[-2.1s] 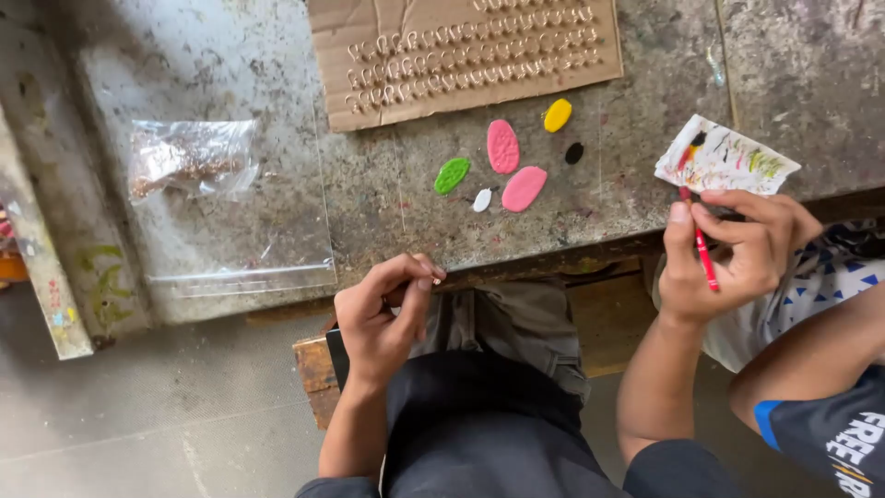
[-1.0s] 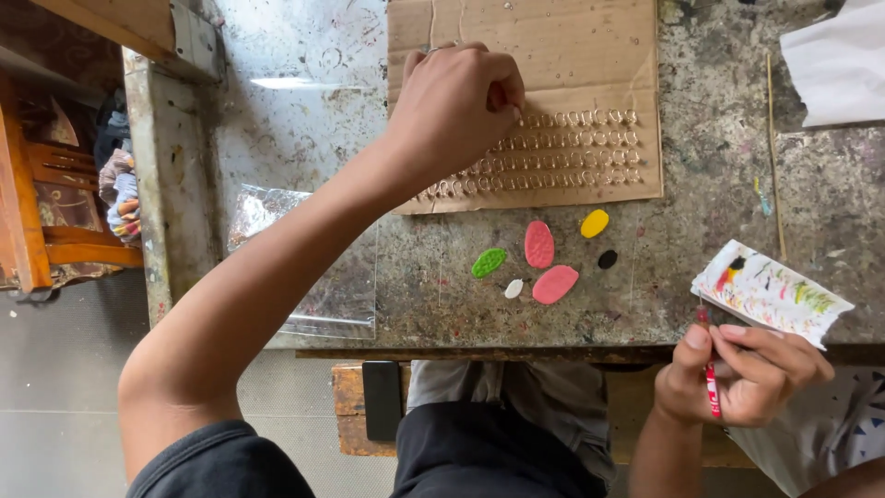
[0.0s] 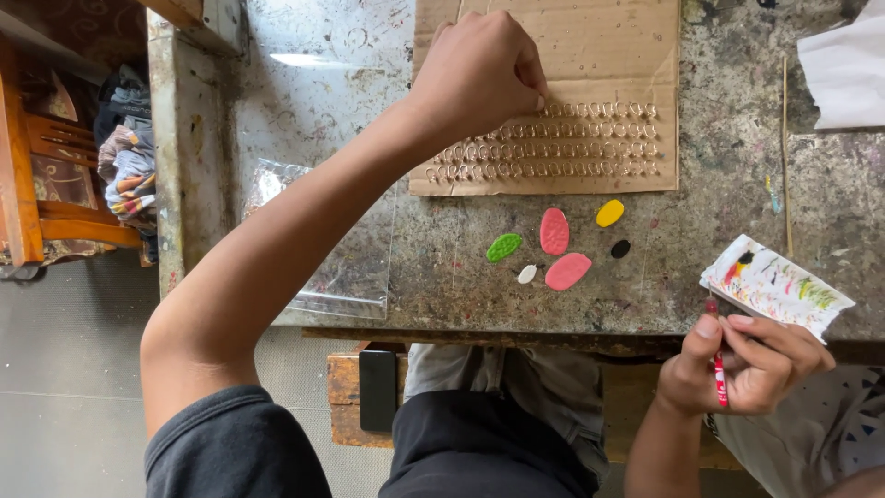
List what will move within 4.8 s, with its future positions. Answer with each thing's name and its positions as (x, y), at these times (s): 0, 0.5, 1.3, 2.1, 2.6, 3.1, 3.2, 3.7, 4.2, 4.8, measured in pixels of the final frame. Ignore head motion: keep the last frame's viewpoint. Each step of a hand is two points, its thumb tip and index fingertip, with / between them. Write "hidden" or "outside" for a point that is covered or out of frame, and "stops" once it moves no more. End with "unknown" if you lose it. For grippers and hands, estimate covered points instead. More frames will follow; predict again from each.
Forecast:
red paintbrush: (718, 357) (735, 368) (716, 382) (684, 359) (674, 367) stops
small clear bag of gold earrings: (274, 183) (274, 183) (274, 183) (316, 212) (376, 245) (381, 258) (380, 258) (385, 245) (388, 246) (394, 244)
left hand: (523, 95)/(539, 99) (413, 183)/(469, 174) (453, 367)/(457, 359) (332, 246)/(339, 181) (365, 263)/(387, 233) (387, 268)/(410, 199) (383, 263)/(409, 200) (372, 266)/(365, 222) (366, 234)/(360, 229) (386, 262)/(370, 228)
right hand: (717, 320)/(725, 335) (741, 336)/(757, 345) (707, 351)/(726, 354) (675, 327)/(697, 335) (668, 339)/(686, 342) stops

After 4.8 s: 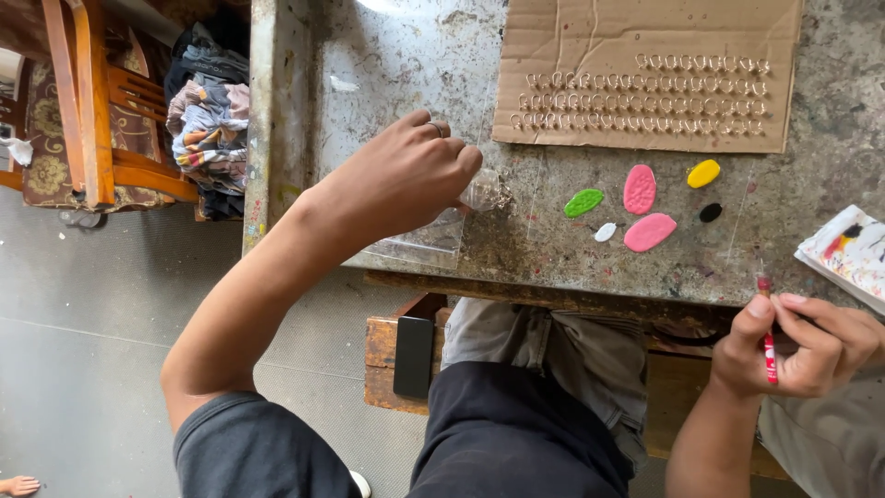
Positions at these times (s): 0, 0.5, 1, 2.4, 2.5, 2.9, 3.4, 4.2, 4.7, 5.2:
red paintbrush: (767, 335) (769, 334) (771, 333) (836, 329) (831, 330) (823, 343) (774, 314) (708, 245) (723, 253) (640, 312)
small clear bag of gold earrings: (473, 191) (430, 175) (392, 132) (383, 131) stops
small gold earring: hidden hidden hidden hidden hidden (564, 305) (562, 297) (561, 287) (562, 284) (554, 283)
left hand: (462, 210)/(452, 172) (439, 194)/(451, 135) (398, 157)/(399, 66) (569, 321)/(568, 314) (562, 321)/(567, 319) (554, 304)/(554, 304) (550, 296)/(551, 298) (551, 287)/(552, 288) (551, 282)/(550, 285) (549, 281)/(548, 278)
right hand: (771, 302)/(779, 314) (773, 303)/(780, 316) (776, 300)/(783, 312) (829, 285)/(831, 305) (826, 286)/(827, 318) (824, 303)/(828, 319) (741, 280)/(761, 284) (674, 213)/(687, 223) (689, 220)/(703, 228) (579, 288)/(595, 294)

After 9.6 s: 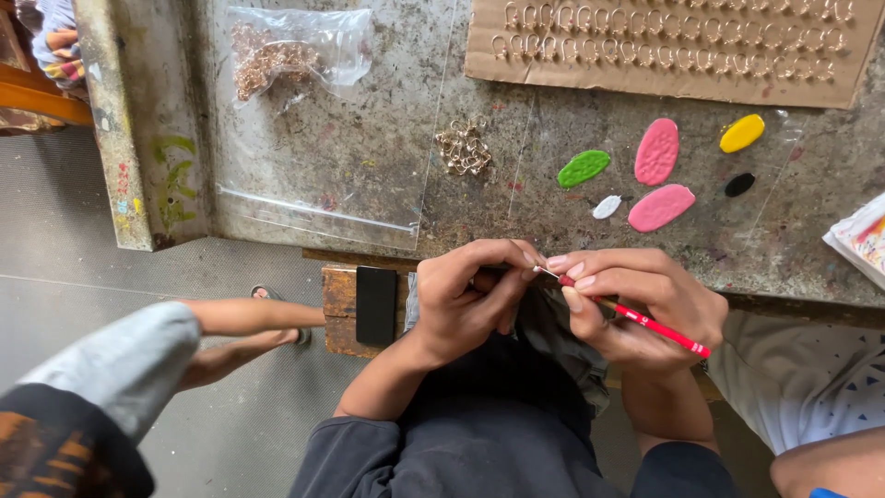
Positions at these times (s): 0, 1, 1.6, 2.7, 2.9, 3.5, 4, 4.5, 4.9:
red paintbrush: (629, 314) (601, 311) (596, 333) (847, 282) (850, 268) (862, 206) (850, 236) (841, 236) (842, 235)
small gold earring: (536, 268) (537, 287) (537, 321) (518, 286) (521, 284) stops
left hand: (527, 269)/(526, 267) (534, 287)/(530, 285) (534, 311)/(532, 290) (510, 274)/(509, 279) (510, 274)/(513, 276) (511, 274)/(509, 278) (510, 268)/(512, 272) stops
right hand: (569, 279)/(581, 286) (559, 270)/(550, 280) (555, 292)/(538, 302) (882, 301)/(873, 296) outside/(848, 303) (810, 172)/(812, 174) (804, 202)/(798, 203) (794, 197)/(789, 201) (794, 199)/(790, 203)

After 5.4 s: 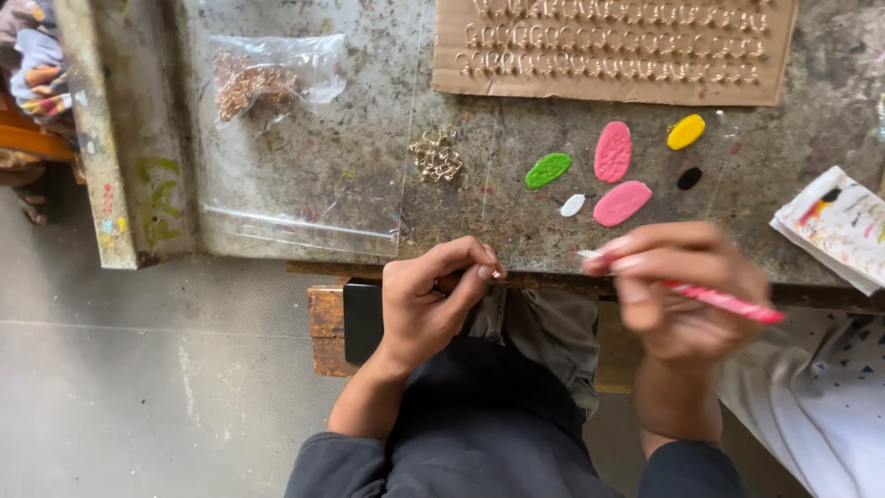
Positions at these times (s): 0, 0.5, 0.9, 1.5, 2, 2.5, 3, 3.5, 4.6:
red paintbrush: (691, 290) (587, 313) (580, 315) (572, 314) (572, 314) (571, 313) (571, 314) (665, 325) (789, 258)
right hand: (624, 273)/(629, 267) (526, 286)/(537, 295) (523, 297)/(534, 293) (521, 292)/(530, 292) (520, 292)/(529, 292) (520, 294)/(528, 293) (519, 295)/(528, 294) (595, 283)/(604, 291) (723, 217)/(739, 223)

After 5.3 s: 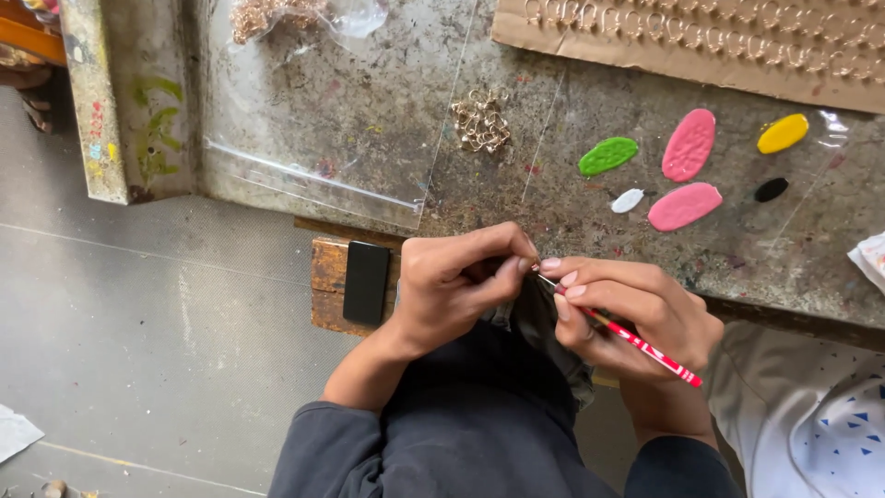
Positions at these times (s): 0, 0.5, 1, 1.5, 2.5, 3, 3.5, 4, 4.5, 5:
red paintbrush: (624, 333) (615, 333) (612, 332) (612, 332) (614, 339) (646, 357) outside outside (883, 390) outside
small gold earring: (535, 267) (534, 267) (534, 268) (533, 268) (533, 270) (535, 272) (538, 273) (524, 284) (530, 277) (533, 259)
left hand: (523, 254)/(527, 264) (519, 253)/(526, 259) (520, 255)/(526, 260) (519, 255)/(525, 260) (519, 256)/(526, 261) (523, 259)/(528, 261) (529, 250)/(528, 275) (519, 270)/(511, 276) (523, 265)/(521, 267) (522, 247)/(524, 248)
right hand: (559, 293)/(572, 295) (555, 292)/(568, 293) (555, 294)/(568, 294) (553, 294)/(568, 293) (554, 299)/(567, 301) (586, 312)/(593, 308) outside outside outside (869, 168)/(877, 178)

